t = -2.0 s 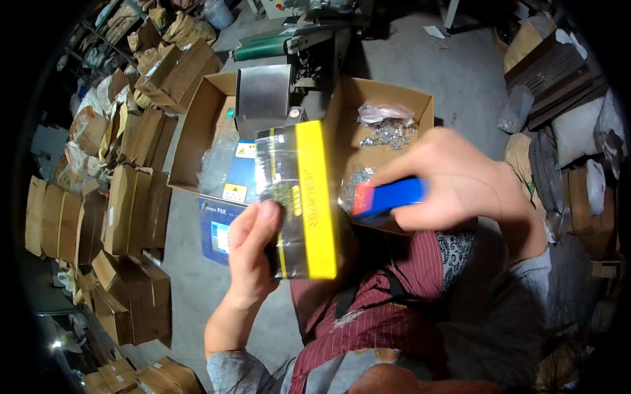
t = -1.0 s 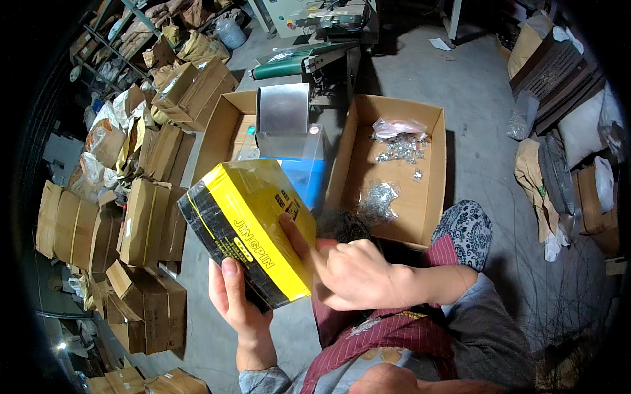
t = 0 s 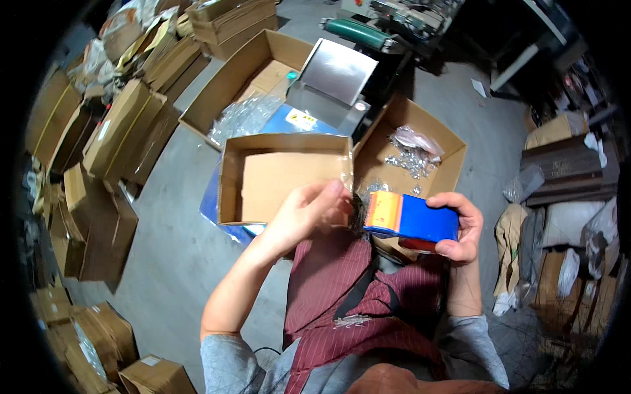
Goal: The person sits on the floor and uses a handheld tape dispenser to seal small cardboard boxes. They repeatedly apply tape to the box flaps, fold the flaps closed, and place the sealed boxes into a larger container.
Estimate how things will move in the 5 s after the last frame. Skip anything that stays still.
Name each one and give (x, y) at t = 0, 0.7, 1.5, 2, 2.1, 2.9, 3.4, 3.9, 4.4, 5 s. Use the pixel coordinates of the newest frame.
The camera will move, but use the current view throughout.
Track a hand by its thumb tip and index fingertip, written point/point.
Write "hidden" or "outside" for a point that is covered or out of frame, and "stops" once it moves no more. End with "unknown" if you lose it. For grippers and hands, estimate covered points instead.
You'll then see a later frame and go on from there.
small yellow and black cardboard box: (286, 180) (282, 194) (294, 197) (296, 200) (296, 200) (296, 197) (386, 195) (427, 220) (371, 221) (368, 222)
blue and orange tape dispenser: (411, 220) (405, 233) (367, 244) (371, 246) (372, 246) (416, 249) (452, 255) (485, 261) (482, 277) (450, 283)
left hand: (338, 183)/(349, 199) (321, 216)/(310, 219) (340, 222)/(333, 224) (343, 220)/(335, 221) (341, 221)/(332, 221) (358, 256)/(350, 213) (394, 286)/(397, 230) (419, 252)/(428, 237) (348, 270)/(366, 235) (340, 266)/(353, 226)
right hand: (441, 248)/(431, 201) (420, 265)/(423, 210) (380, 278)/(370, 225) (379, 288)/(382, 222) (381, 287)/(377, 221) (436, 276)/(450, 199) (464, 282)/(461, 232) (488, 286)/(487, 232) (499, 300)/(494, 264) (463, 297)/(441, 272)

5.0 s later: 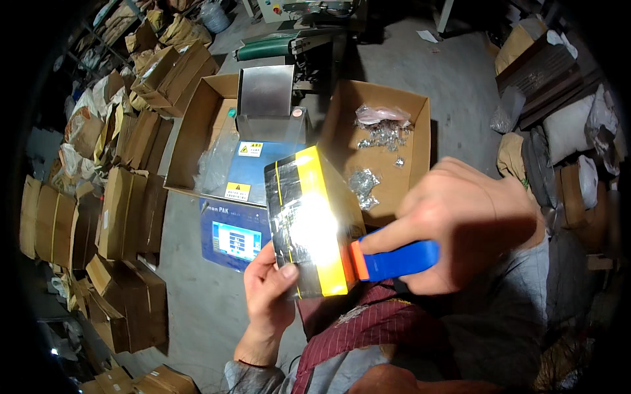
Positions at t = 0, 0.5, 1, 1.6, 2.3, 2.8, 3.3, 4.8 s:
small yellow and black cardboard box: (314, 222) (262, 199) (247, 193) (299, 201) (289, 236) (287, 237) (295, 229) (302, 229)
blue and orange tape dispenser: (392, 259) (385, 210) (363, 237) (428, 175) (398, 189) (377, 180) (376, 169) (354, 158)
left hand: (287, 271)/(297, 231) (247, 255)/(234, 214) (277, 254)/(250, 215) (237, 257)/(256, 249) (280, 214)/(282, 202) (336, 189)/(336, 196) (332, 195)/(333, 205) (330, 185)/(337, 189)
right hand: (419, 269)/(376, 251) (385, 252)/(341, 202) (351, 266)/(327, 194) (428, 186)/(430, 160) (426, 213)/(405, 161) (405, 206)/(376, 156) (408, 195)/(365, 146) (357, 171)/(347, 142)

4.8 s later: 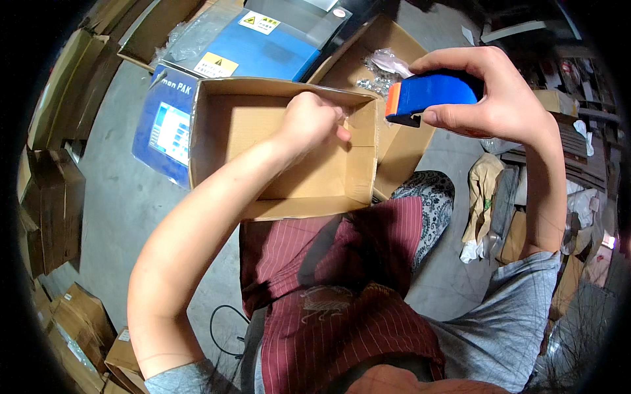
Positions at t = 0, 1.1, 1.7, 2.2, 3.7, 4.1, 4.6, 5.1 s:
small yellow and black cardboard box: (286, 148) (284, 149) (282, 149) (286, 147) (291, 141) (291, 135) (294, 136) (273, 142)
blue and orange tape dispenser: (432, 98) (437, 106) (442, 101) (446, 102) (464, 105) (463, 107) (450, 105) (445, 124)
left hand: (340, 108)/(344, 117) (342, 118)/(343, 117) (337, 118)/(335, 114) (336, 118)/(333, 115) (350, 120)/(344, 102) (332, 112)/(342, 97) (352, 112)/(340, 110) (325, 135)/(323, 130)
right hand: (434, 116)/(427, 76) (438, 134)/(430, 45) (437, 122)/(447, 34) (439, 123)/(461, 29) (459, 117)/(468, 32) (461, 118)/(471, 29) (444, 112)/(460, 58) (446, 138)/(447, 88)

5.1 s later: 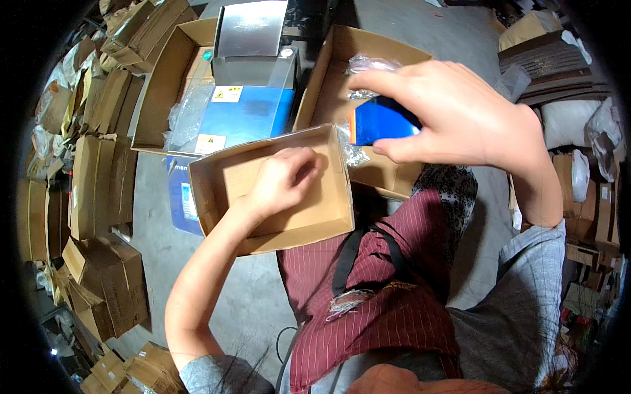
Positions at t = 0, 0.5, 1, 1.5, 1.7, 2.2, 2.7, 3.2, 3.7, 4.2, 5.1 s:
small yellow and black cardboard box: (273, 190) (272, 191) (272, 189) (273, 188) (274, 188) (279, 185) (288, 169) (288, 169) (286, 169) (292, 170) (316, 174)
blue and orange tape dispenser: (386, 122) (390, 118) (392, 118) (391, 118) (390, 117) (394, 116) (386, 103) (385, 96) (378, 93) (384, 97) (441, 94)
left hand: (316, 167)/(312, 163) (329, 162)/(305, 153) (324, 156)/(311, 154) (317, 160)/(309, 156) (322, 153)/(316, 153) (327, 148)/(322, 149) (324, 121)/(315, 119) (319, 115)/(310, 118) (314, 119)/(298, 103) (322, 129)/(316, 111) (408, 161)/(358, 123)
right hand: (392, 135)/(373, 86) (405, 138)/(373, 79) (399, 138)/(382, 56) (393, 140)/(378, 57) (393, 136)/(377, 58) (393, 131)/(379, 63) (386, 126)/(375, 55) (387, 114)/(387, 42) (381, 113)/(380, 41) (379, 116)/(374, 43) (467, 125)/(421, 35)

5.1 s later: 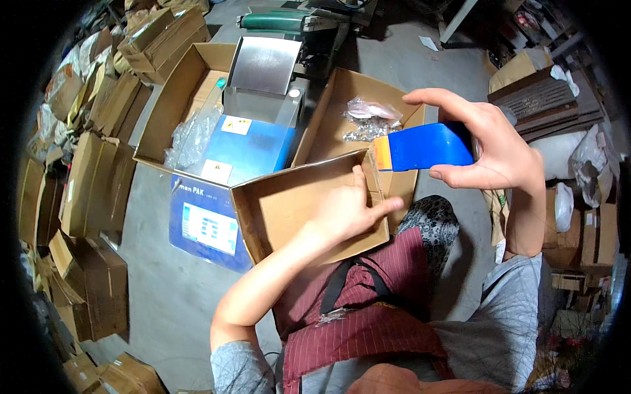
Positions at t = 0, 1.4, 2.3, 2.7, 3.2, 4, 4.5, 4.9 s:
small yellow and black cardboard box: (311, 209) (324, 209) (304, 217) (329, 240) (322, 282) (301, 285) (306, 291) (312, 289)
blue and orange tape dispenser: (424, 148) (408, 148) (434, 146) (442, 167) (407, 236) (272, 260) (306, 258) (319, 277)
left hand: (394, 201)/(351, 165) (392, 212)/(367, 173) (383, 215)/(359, 165) (362, 268)/(354, 182) (275, 242)/(311, 201) (220, 251)/(232, 234) (251, 254)/(264, 242) (248, 256)/(263, 255)
right hand: (444, 173)/(413, 97) (424, 161)/(411, 125) (449, 168)/(435, 115) (458, 194)/(452, 133) (443, 252)/(413, 204) (297, 270)/(240, 253) (350, 268)/(299, 260) (355, 303)/(310, 285)

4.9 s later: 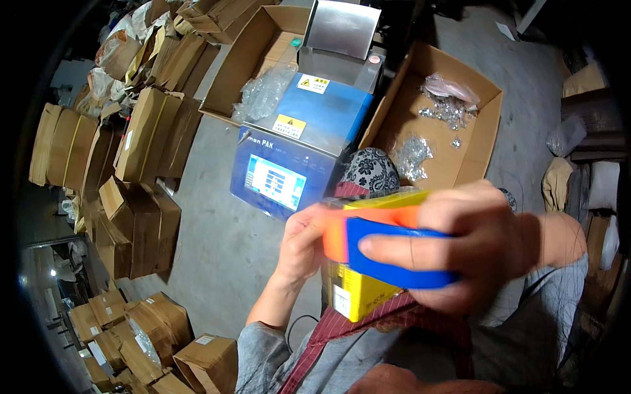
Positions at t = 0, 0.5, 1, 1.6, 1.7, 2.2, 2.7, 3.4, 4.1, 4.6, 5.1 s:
small yellow and black cardboard box: (370, 258) (360, 248) (340, 245) (338, 246) (343, 250) (350, 242) (353, 222) (435, 249) (375, 288) (323, 298) (381, 219)
blue and orange tape dispenser: (389, 246) (423, 222) (461, 211) (443, 213) (446, 213) (433, 214) (448, 191) (531, 221) (299, 260) (308, 203) (313, 175)
left hand: (313, 213)/(328, 215) (297, 201)/(320, 203) (267, 209)/(282, 202) (256, 202)/(284, 204) (257, 201)/(279, 197) (326, 222)/(297, 187) (425, 222)/(407, 168) (482, 240)/(490, 186) (337, 238)/(340, 168) (306, 305)/(207, 262) (330, 205)/(323, 209)
right hand: (416, 281)/(381, 252) (459, 247)/(417, 215) (482, 223)/(464, 209) (461, 223)/(441, 212) (461, 222)/(441, 210) (450, 223)/(433, 210) (459, 208)/(451, 178) (548, 241)/(540, 209) (331, 274)/(314, 245) (243, 277)/(237, 257) (288, 176)/(292, 165)

